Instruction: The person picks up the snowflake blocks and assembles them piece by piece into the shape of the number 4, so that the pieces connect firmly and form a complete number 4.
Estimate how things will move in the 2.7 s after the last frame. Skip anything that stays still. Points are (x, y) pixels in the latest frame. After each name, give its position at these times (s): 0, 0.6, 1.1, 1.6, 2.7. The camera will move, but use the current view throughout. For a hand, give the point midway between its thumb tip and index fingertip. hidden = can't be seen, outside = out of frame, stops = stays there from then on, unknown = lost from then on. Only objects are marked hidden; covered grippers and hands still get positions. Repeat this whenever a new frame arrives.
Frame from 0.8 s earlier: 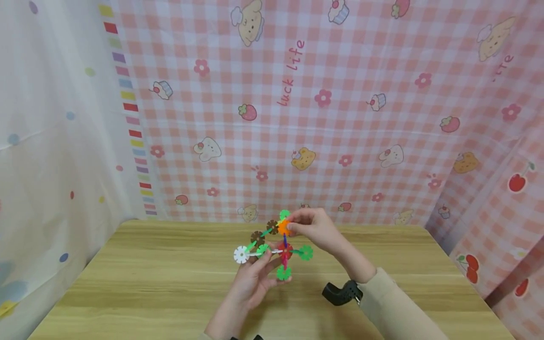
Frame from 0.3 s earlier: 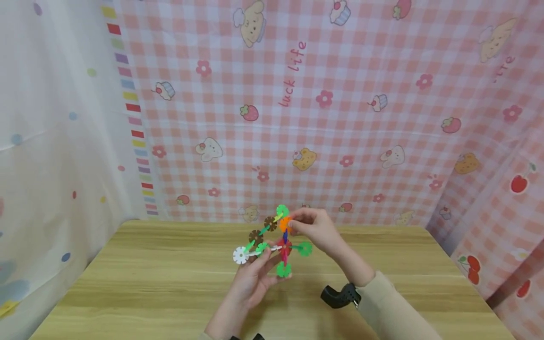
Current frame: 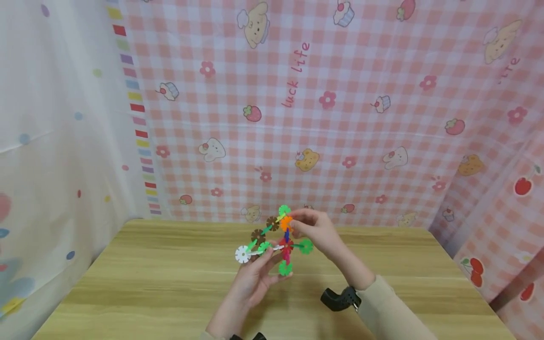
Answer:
colorful snowflake block assembly: (276, 243) (279, 246) (278, 252) (277, 260) (274, 264)
left hand: (273, 241) (275, 244) (277, 248) (274, 254) (265, 262)
right hand: (286, 218) (292, 242) (290, 252) (287, 257) (285, 261)

